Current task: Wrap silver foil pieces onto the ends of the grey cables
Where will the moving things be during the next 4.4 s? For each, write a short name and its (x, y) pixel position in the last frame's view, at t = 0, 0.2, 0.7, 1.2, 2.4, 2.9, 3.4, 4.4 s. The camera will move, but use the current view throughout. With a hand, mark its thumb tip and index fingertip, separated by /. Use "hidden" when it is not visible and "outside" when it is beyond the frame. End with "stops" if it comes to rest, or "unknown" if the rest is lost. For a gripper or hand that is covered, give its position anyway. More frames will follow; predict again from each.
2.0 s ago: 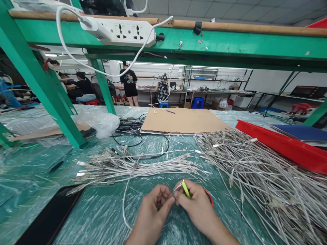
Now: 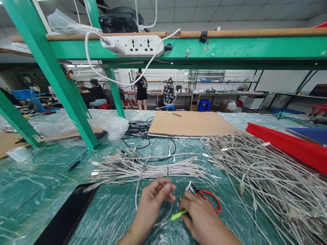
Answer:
grey cable: (136, 204) (135, 207) (134, 211) stops
lime green handled pick tool: (179, 214) (184, 191) (215, 195) (212, 200) (207, 207) (210, 204) (206, 213) (202, 205)
left hand: (173, 185)/(173, 184) (172, 183)/(173, 182) (176, 188)/(177, 186) (180, 191)/(180, 189) (179, 193)/(180, 189) (179, 191)/(178, 188) (178, 190)/(177, 189) (177, 190)/(176, 191)
right hand: (188, 216)/(182, 218) (186, 196)/(184, 195) (199, 181)/(191, 191) (192, 184)/(190, 197) (188, 191)/(189, 207) (193, 185)/(183, 189) (185, 195)/(178, 191) (188, 190)/(181, 188)

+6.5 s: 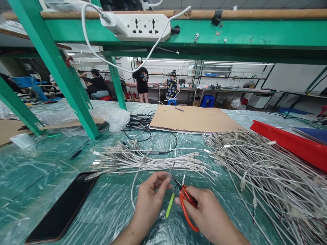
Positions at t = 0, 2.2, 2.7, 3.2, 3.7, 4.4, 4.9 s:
grey cable: (132, 200) hidden (125, 202) (124, 205) (131, 202) stops
red-handled scissors: (186, 202) (216, 201) stops
red tray of foil pieces: (290, 148) (290, 148) (315, 152) (219, 138) (167, 131) (160, 135) (151, 134)
right hand: (178, 198)/(192, 209) (227, 172)/(230, 167) (319, 157)/outside unknown

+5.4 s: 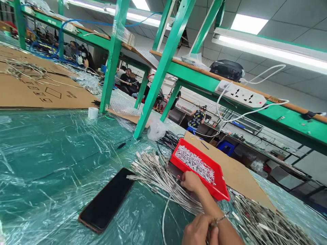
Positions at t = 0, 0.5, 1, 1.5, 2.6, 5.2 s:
left hand: (211, 229)/(215, 226) (197, 198)/(197, 198) (203, 205)/(200, 205) stops
right hand: (179, 177)/(181, 178) (216, 210)/(216, 212) outside/(211, 241) outside (240, 214)/(243, 218) (178, 186)/(181, 187)

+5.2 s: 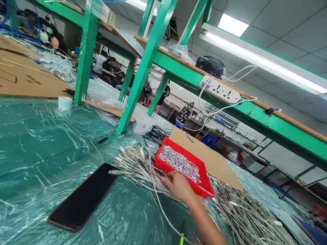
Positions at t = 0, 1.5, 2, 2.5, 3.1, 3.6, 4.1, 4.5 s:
red tray of foil pieces: (182, 166) (189, 168) (217, 170) (207, 166) (191, 162) (190, 163) (176, 165) (172, 159)
small bundle of grey cables: (156, 180) (156, 197) stops
black cable: (149, 144) (149, 144) (154, 145) (158, 146) (143, 137) stops
right hand: (162, 177)/(165, 178) (189, 171)/(191, 176) (214, 175)/(222, 181) (213, 180)/(219, 186) (194, 174)/(199, 179) (195, 171)/(203, 174) (188, 178)/(194, 181) (170, 173)/(171, 170)

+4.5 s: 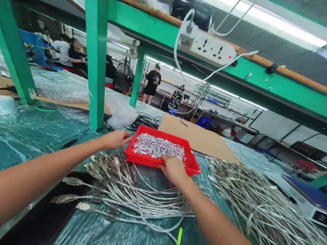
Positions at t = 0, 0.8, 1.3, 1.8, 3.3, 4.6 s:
grey cable: (151, 226) (151, 226) (151, 226) (151, 226) outside outside
red tray of foil pieces: (161, 150) (160, 155) (162, 153) (176, 162) stops
small bundle of grey cables: (133, 193) (139, 204) (141, 201) (158, 210) (164, 215) (164, 215)
left hand: (131, 138)/(127, 141) (145, 180)/(134, 178) (147, 179)/(135, 175) (163, 199)/(160, 195) (231, 240)/(218, 239) (233, 236)/outside
right hand: (161, 166)/(162, 163) (181, 193)/(185, 204) (183, 177)/(180, 169) (220, 198)/(215, 194) (236, 207)/(224, 212) (227, 221)/(219, 226)

